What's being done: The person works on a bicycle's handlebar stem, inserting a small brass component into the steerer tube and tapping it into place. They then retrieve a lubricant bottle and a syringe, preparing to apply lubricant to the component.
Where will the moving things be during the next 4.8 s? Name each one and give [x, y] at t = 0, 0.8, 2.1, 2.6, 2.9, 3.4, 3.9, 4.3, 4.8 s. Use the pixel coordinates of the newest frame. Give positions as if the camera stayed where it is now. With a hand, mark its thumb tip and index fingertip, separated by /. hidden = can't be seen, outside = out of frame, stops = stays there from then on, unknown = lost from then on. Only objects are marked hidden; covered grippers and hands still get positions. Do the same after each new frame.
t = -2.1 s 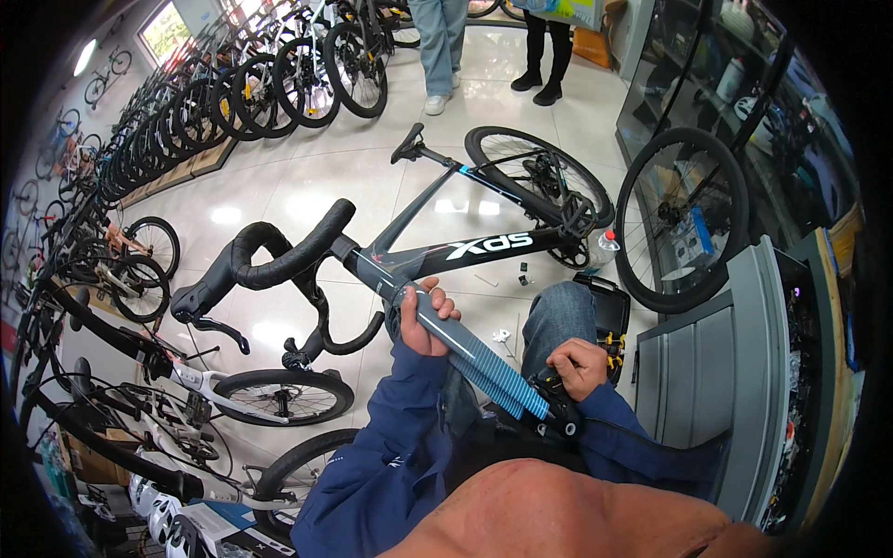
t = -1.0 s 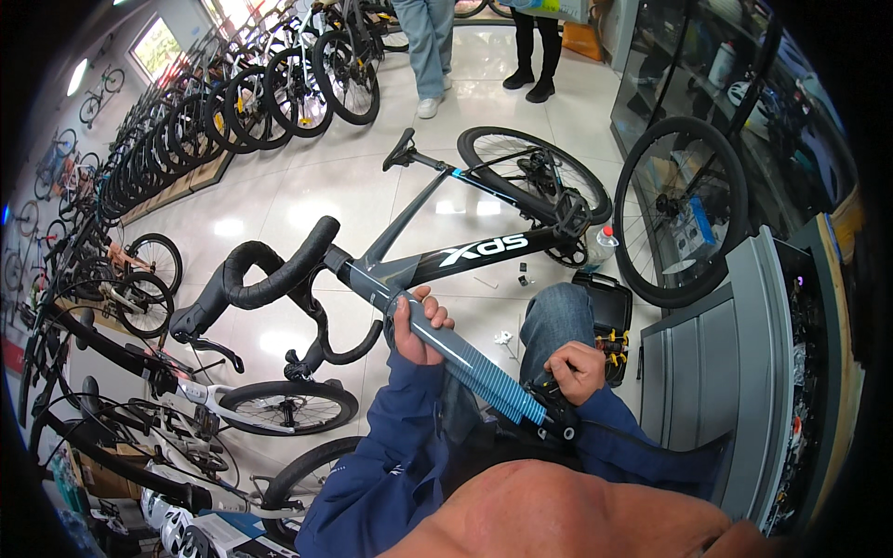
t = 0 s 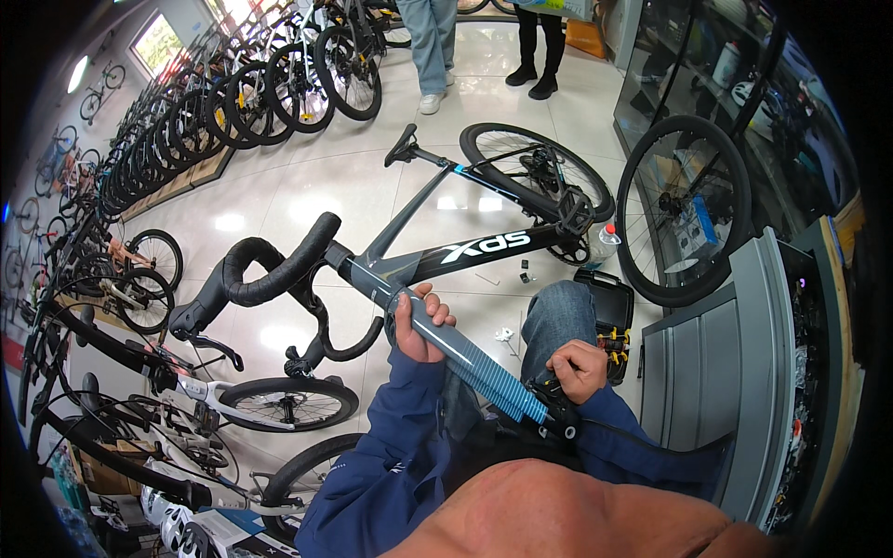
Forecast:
right hand: [553, 357]/[556, 362] [553, 357]/[555, 363] [554, 358]/[555, 363] [549, 366]/[553, 361] [634, 345]/[638, 264] [632, 302]/[628, 248] [570, 325]/[562, 324] [547, 333]/[549, 330] [547, 333]/[547, 329]

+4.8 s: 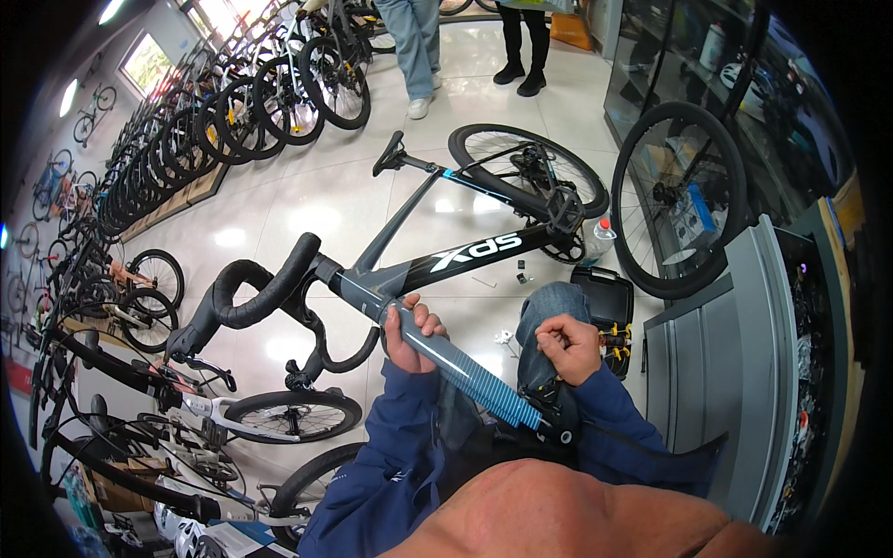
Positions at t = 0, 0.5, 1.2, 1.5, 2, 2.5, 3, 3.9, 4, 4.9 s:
right hand: [540, 336]/[540, 333] [542, 337]/[542, 333] [553, 383]/[572, 375] stops

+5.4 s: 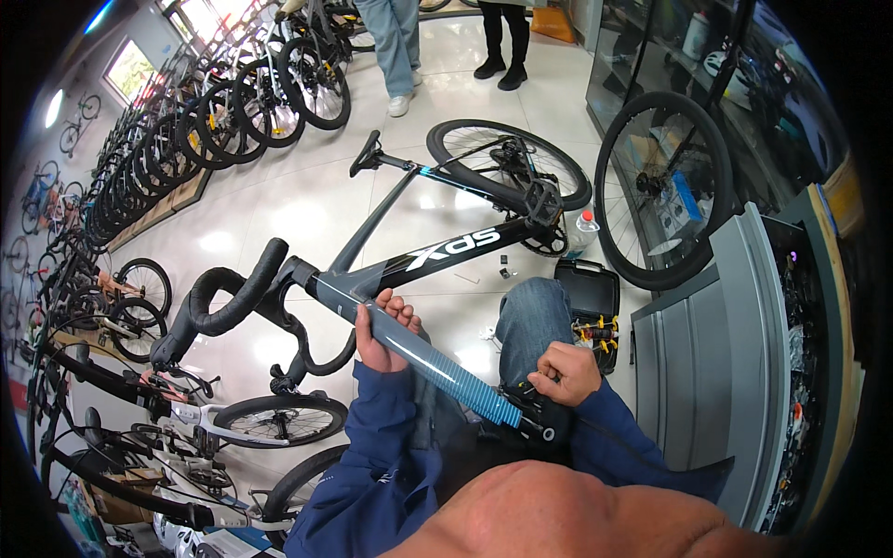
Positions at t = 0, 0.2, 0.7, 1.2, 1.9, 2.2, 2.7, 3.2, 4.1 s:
left hand: [357, 306]/[388, 291] [360, 307]/[389, 292] [363, 307]/[391, 292] [366, 307]/[394, 294] [366, 306]/[393, 293] [365, 307]/[392, 295] [365, 301]/[392, 290] [380, 300]/[397, 288] [386, 305]/[397, 287]

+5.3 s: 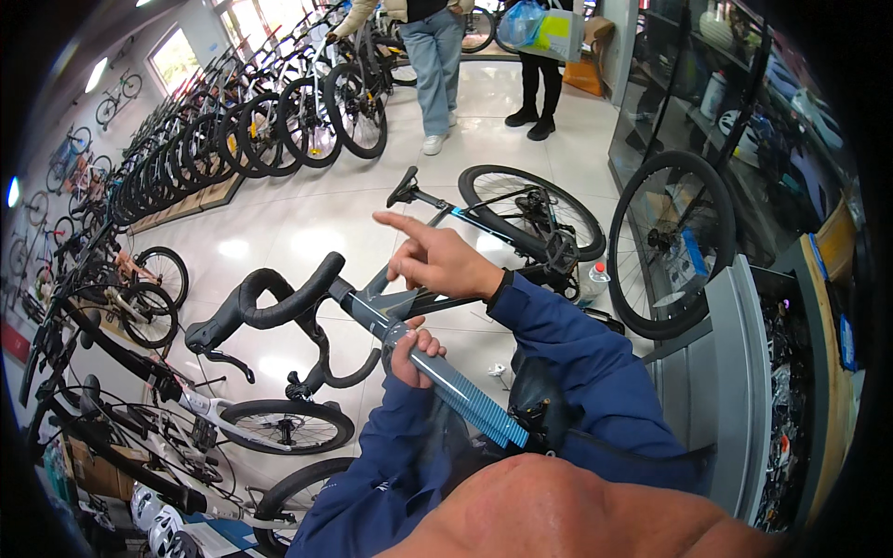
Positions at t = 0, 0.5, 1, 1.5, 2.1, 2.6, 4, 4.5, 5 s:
right hand: [399, 265]/[381, 215] [402, 305]/[423, 307] [454, 312]/[466, 309] [458, 315]/[468, 312] [460, 313]/[470, 311] [462, 313]/[470, 312] [488, 309]/[481, 310] [486, 315]/[483, 315] [486, 317]/[483, 315]

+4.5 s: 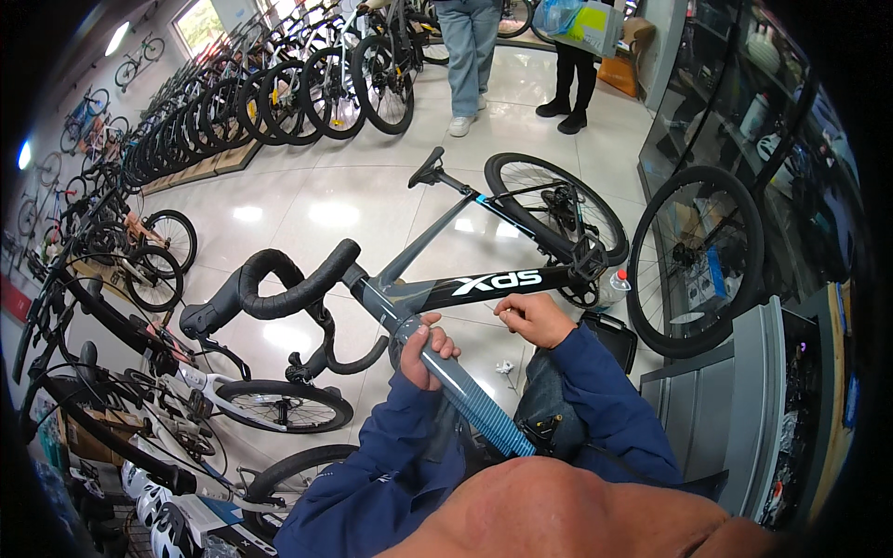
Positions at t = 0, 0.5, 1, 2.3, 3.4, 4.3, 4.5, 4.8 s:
right hand: [505, 316]/[501, 314] [504, 318]/[501, 315] [489, 306]/[501, 250] [490, 320]/[492, 318] [492, 275]/[487, 276] [484, 297]/[485, 295] stops

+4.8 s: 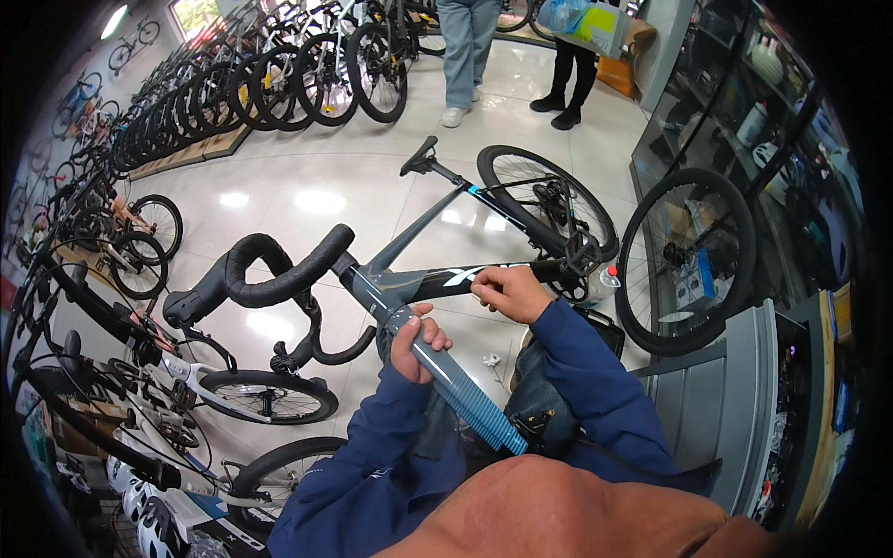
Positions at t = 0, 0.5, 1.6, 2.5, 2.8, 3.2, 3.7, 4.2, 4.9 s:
right hand: [476, 290]/[477, 290] [475, 291]/[475, 290] [534, 449]/[477, 451] [615, 537]/[590, 549] [595, 449]/[585, 449] [521, 310]/[522, 309] [483, 327]/[483, 324] [485, 331]/[485, 327] unknown

